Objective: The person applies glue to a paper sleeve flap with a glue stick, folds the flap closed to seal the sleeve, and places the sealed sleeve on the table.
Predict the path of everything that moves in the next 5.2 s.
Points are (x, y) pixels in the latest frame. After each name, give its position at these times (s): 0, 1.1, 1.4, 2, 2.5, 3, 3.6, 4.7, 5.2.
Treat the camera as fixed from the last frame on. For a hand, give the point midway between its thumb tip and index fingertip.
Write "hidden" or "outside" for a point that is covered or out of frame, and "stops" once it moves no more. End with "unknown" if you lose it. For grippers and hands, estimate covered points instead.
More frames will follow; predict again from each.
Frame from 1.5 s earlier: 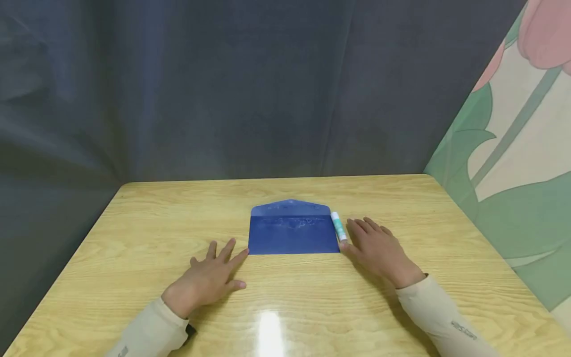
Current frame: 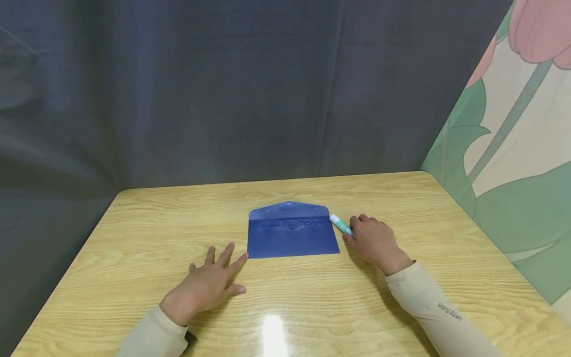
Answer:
green and white glue stick: (343, 226) (342, 226) (341, 227) (328, 235) (318, 248) (307, 266) (296, 288) (299, 285) (301, 285)
small white glue cap: (334, 218) (334, 219) (332, 220) (317, 229) (307, 243) (294, 262) (280, 286) (284, 285) (286, 286)
left hand: (253, 271) (253, 271) (253, 270) (250, 267) (254, 262) (283, 280) (290, 288) (295, 288) (296, 288)
right hand: (357, 235) (358, 234) (357, 236) (344, 242) (335, 256) (323, 272) (310, 292) stops

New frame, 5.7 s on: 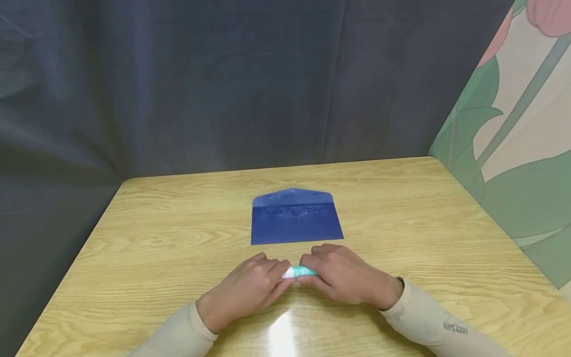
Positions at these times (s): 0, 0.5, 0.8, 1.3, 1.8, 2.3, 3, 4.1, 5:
green and white glue stick: (303, 272) (303, 272) (302, 272) (301, 270) (301, 270) (301, 271) (307, 265) (313, 258) (314, 264)
small white glue cap: (288, 273) (288, 274) (287, 273) (286, 272) (287, 272) (287, 272) (280, 269) (264, 246) (230, 227)
left hand: (296, 276) (297, 279) (296, 277) (295, 276) (296, 274) (296, 275) (291, 269) (274, 245) (240, 229)
right hand: (312, 281) (310, 281) (311, 281) (310, 279) (311, 279) (310, 280) (315, 273) (318, 265) (320, 270)

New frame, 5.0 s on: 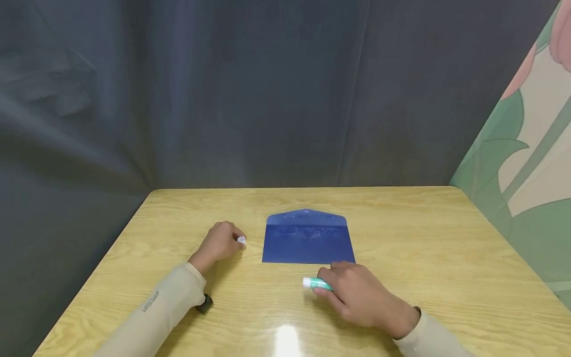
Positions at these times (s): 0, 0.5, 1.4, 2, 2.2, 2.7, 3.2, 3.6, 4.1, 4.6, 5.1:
green and white glue stick: (321, 285) (323, 288) (324, 283) (322, 282) (321, 284) (311, 291) (305, 280) stops
small white glue cap: (242, 240) (245, 229) stops
left hand: (252, 244) (255, 232) (255, 229) (299, 281) (306, 283) (310, 292) (302, 286) (300, 281) stops
right hand: (328, 291) (329, 296) (326, 288) (326, 287) (329, 291) (318, 296) (318, 285) (322, 277) stops

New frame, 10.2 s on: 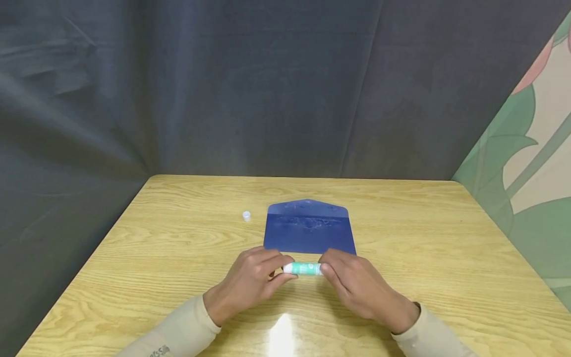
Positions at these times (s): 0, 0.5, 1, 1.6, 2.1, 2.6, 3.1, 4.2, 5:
green and white glue stick: (303, 269) (302, 264) (301, 264) (303, 267) (304, 268) (304, 269) (305, 273) (308, 287) (318, 274)
left hand: (302, 272) (298, 269) (298, 269) (300, 271) (300, 271) (301, 272) (302, 278) (309, 292) (286, 265)
right hand: (328, 270) (322, 267) (323, 268) (325, 271) (324, 272) (327, 272) (327, 278) (312, 294) (322, 279)

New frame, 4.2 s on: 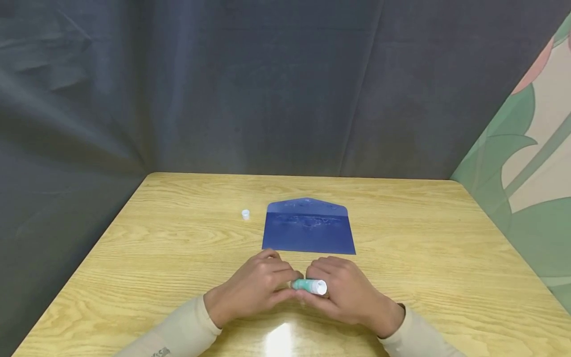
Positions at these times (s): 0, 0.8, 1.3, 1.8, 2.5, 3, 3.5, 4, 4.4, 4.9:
green and white glue stick: (308, 286) (318, 273) (321, 271) (323, 270) (295, 246) (279, 231) (266, 229) (289, 232) (314, 232) (344, 234)
blue paper envelope: (308, 227) (308, 227) (307, 231) (311, 250) stops
left hand: (309, 291) (286, 264) (284, 270) (285, 296) (291, 288) stops
right hand: (312, 292) (322, 277) (324, 276) (327, 274) (299, 252) (285, 239) (274, 237) (296, 240) (322, 241) (351, 243)

